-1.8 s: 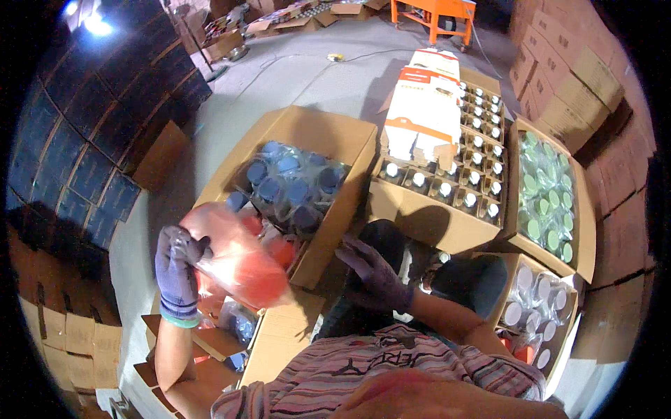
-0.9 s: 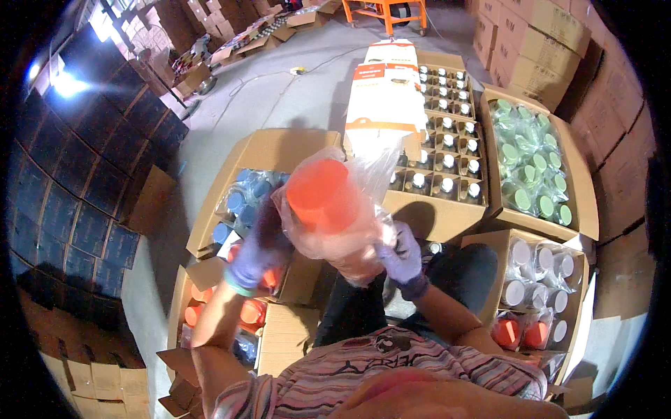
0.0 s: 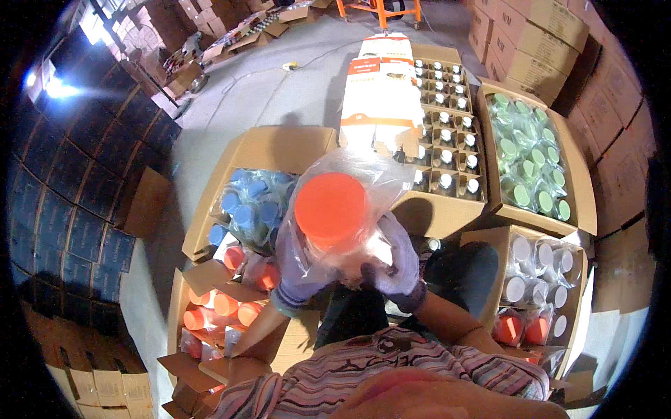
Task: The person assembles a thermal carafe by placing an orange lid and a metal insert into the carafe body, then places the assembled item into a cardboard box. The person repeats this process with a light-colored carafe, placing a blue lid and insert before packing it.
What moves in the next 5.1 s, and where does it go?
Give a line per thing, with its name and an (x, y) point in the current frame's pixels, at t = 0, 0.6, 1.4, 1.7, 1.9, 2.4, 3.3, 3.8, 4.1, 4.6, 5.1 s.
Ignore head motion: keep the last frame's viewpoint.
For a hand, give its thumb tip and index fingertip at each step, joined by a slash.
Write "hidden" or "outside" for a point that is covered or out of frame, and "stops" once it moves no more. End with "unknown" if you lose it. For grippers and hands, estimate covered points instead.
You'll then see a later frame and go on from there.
pink carafe body with orange cap: (342, 230) (330, 232) (364, 274) (365, 281) (359, 267) (352, 263) (358, 259) (385, 277) (385, 273) (357, 291) (386, 304)
orange ring-shaped base lid: hidden hidden hidden hidden hidden hidden (428, 240) (464, 266) (448, 273) (424, 300) (458, 244)
clear plastic bag: (346, 209) (367, 239) (393, 255) (389, 261) (406, 246) (421, 231) (394, 333) (394, 333) (394, 333) hidden hidden
left hand: (343, 257)/(302, 213) (304, 269)/(307, 252) (319, 301)/(307, 246) (327, 315)/(325, 259) (318, 291)/(306, 248) (307, 290)/(295, 250) (286, 302)/(273, 267) (316, 309)/(294, 259) (349, 300)/(345, 257) (342, 285)/(354, 271) (350, 313)/(369, 280)
right hand: (366, 267)/(379, 220) (368, 256)/(378, 239) (399, 268)/(395, 242) (396, 273)/(396, 254) (398, 270)/(403, 252) (407, 273)/(406, 257) (436, 278)/(443, 226) (460, 277)/(457, 230) (440, 280)/(450, 237) (408, 339)/(418, 278) (450, 301)/(462, 197)

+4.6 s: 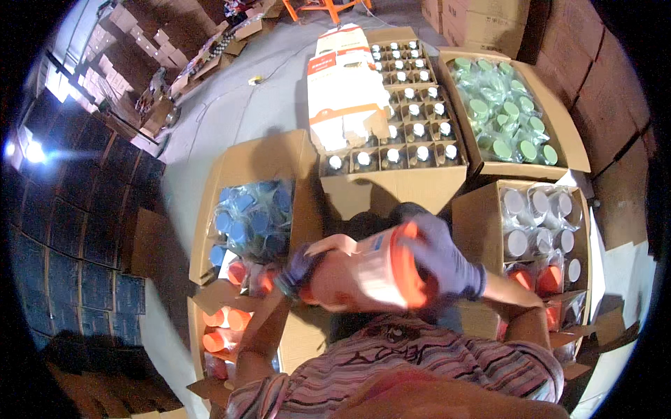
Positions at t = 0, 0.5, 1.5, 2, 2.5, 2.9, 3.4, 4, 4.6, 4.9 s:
pink carafe body with orange cap: (354, 274) (386, 281) (402, 303) (404, 295) (404, 295) (404, 295) (404, 295) (385, 296) (398, 294) (399, 296)
orange ring-shaped base lid: (411, 265) (424, 200) (391, 213) (394, 228) (392, 226) (397, 226) (401, 231) stops
shiny metal insert: (335, 166) (335, 166) (335, 166) (335, 166) (331, 162) (326, 153) (335, 183) (508, 250) (458, 276) hidden
left hand: (337, 270)/(347, 254) (347, 294)/(359, 258) (353, 257)/(371, 261) (343, 165)/(333, 161) (333, 160)/(322, 158) (305, 154)/(295, 146) (277, 214)/(297, 222) (338, 329)/(347, 283) (342, 324)/(341, 279) (343, 328)/(341, 280)
right hand: (405, 308)/(398, 245) (432, 259)/(420, 155) (397, 249)/(390, 177) (399, 248)/(386, 219) (399, 245)/(384, 215) (401, 243)/(390, 216) (396, 213)/(395, 169) (541, 255)/(544, 235) (453, 296)/(458, 270) (453, 299)/(449, 279)

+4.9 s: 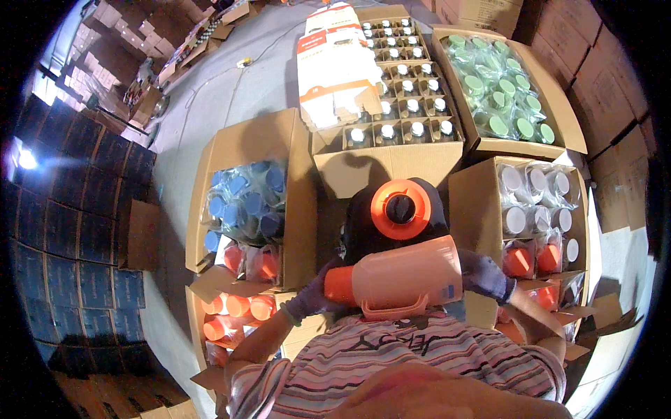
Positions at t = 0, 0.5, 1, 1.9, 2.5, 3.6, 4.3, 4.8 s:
pink carafe body with orange cap: (399, 277) (399, 276) (365, 278) (331, 229) (339, 229) (355, 197) (348, 198) (358, 198)
orange ring-shaped base lid: (401, 209) (401, 209) (401, 209) (380, 173) (372, 201) (409, 161) (397, 168) (419, 172)
left hand: (344, 312)/(340, 263) (344, 290)/(331, 263) (306, 279)/(313, 265) (303, 273)/(302, 253) (278, 257)/(306, 239) (274, 233)/(285, 212) (309, 246)/(288, 213) (278, 226)/(280, 205)
right hand: (454, 278)/(449, 258) (453, 283)/(447, 264) (423, 280)/(418, 267) (395, 200)/(360, 120) (392, 237)/(345, 162) (421, 113)/(390, 98) (453, 83)/(428, 77) (406, 142)/(385, 128)

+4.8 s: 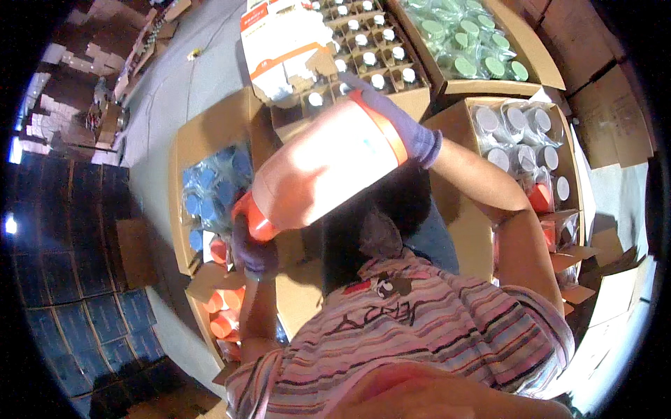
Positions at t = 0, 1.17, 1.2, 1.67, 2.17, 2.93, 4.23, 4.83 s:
pink carafe body with orange cap: (320, 166) (324, 193) (323, 189) (332, 197) (337, 174) (325, 191) (289, 192) (268, 209)
orange ring-shaped base lid: (382, 126) (379, 168) (383, 161) (410, 177) (422, 147) (413, 165) (322, 147) (300, 165)
clear plastic bag: (380, 235) (380, 235) (380, 235) (380, 235) (380, 235) (380, 235) (386, 180) (331, 229)
left hand: (243, 212)/(244, 189) (253, 224)/(268, 205) (252, 227)/(263, 205) (284, 217)/(280, 192) (259, 223)/(253, 194) (226, 243)/(225, 220) (256, 252)/(231, 233) (213, 279)/(215, 250)
right hand: (361, 96)/(337, 86) (385, 174)/(385, 158) (383, 166)/(386, 152) (414, 185)/(405, 164) (413, 158)/(406, 141) (396, 168)/(385, 154) (434, 186)/(418, 158) (334, 215)/(327, 198)

